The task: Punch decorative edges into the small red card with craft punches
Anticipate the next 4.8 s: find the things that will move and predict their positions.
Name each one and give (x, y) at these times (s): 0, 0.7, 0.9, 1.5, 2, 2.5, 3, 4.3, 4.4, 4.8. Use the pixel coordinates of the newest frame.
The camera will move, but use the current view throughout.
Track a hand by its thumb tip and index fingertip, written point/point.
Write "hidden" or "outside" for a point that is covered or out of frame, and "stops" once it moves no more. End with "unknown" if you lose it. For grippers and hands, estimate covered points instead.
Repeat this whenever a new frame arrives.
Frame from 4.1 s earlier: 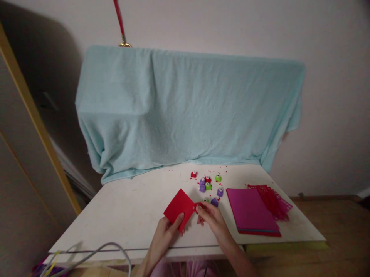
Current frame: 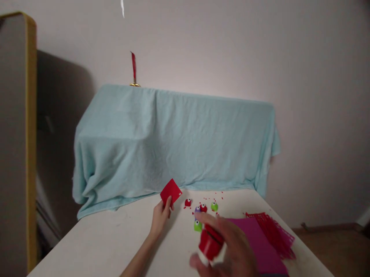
small red paper card: (171, 192) (159, 190) (161, 190) (176, 195) (176, 197) (179, 199) (180, 198) (176, 195) stops
red craft punch with white button: (210, 244) (197, 199) (198, 197) (191, 202) (190, 204) (189, 206) (188, 206) (186, 209) (186, 208) (188, 206)
left hand: (172, 199)/(173, 209) (168, 196)/(170, 196) (170, 196)/(172, 203) (183, 204)/(182, 211) (182, 204)/(181, 211) (183, 205)/(182, 211) (183, 205)/(183, 212) (181, 204)/(182, 212) stops
right hand: (194, 249)/(203, 215) (192, 202)/(195, 195) (195, 201)/(198, 195) (188, 208)/(189, 202) (188, 209)/(189, 203) (186, 210)/(188, 205) (186, 210)/(187, 206) (185, 215)/(186, 201) (185, 214)/(186, 203) (186, 211)/(187, 202)

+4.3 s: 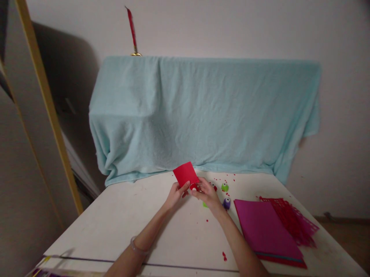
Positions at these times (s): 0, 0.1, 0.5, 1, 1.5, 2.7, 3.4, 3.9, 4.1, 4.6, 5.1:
small red paper card: (185, 174) (185, 173) (183, 173) (185, 173) (184, 173) (189, 177) (189, 177) stops

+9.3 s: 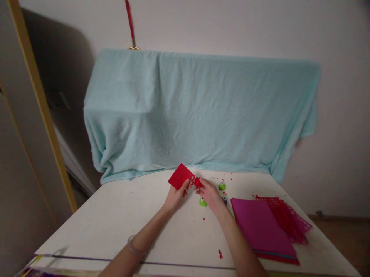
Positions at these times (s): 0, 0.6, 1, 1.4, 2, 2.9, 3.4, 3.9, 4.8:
right hand: (201, 179)/(198, 180) (203, 178)/(202, 179) (202, 178)/(198, 178) (201, 179)/(199, 181) (200, 180)/(197, 181) (201, 179)/(199, 178) (193, 188)/(196, 181) stops

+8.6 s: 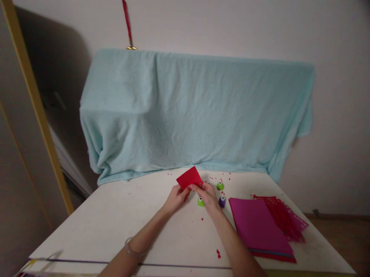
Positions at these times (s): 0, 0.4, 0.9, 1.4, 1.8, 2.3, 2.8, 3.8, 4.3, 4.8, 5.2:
small red paper card: (189, 178) (188, 176) (188, 176) (189, 176) (188, 175) (179, 171) (183, 173) (188, 175) (188, 181) (187, 181) (184, 178)
red craft punch with white button: (195, 185) (195, 186) (194, 185) (195, 184) (197, 185) (201, 182) (204, 183) (207, 185) (208, 185) (208, 185) (204, 181)
left hand: (191, 187)/(189, 195) (189, 183)/(189, 193) (188, 183)/(188, 192) (188, 183)/(188, 194) (188, 183)/(188, 193) (182, 178)/(184, 185) (188, 182)/(189, 188) (190, 184)/(191, 190) (193, 189)/(192, 194) (193, 187)/(193, 193) (190, 184)/(189, 191)
right hand: (192, 185)/(192, 184) (190, 189)/(191, 184) (192, 188)/(192, 186) (192, 188)/(193, 184) (192, 189)/(195, 186) (202, 179)/(202, 180) (200, 184)/(200, 181) (199, 182)/(198, 183) (199, 182)/(200, 181) (199, 182)/(200, 182) (206, 178)/(201, 175)

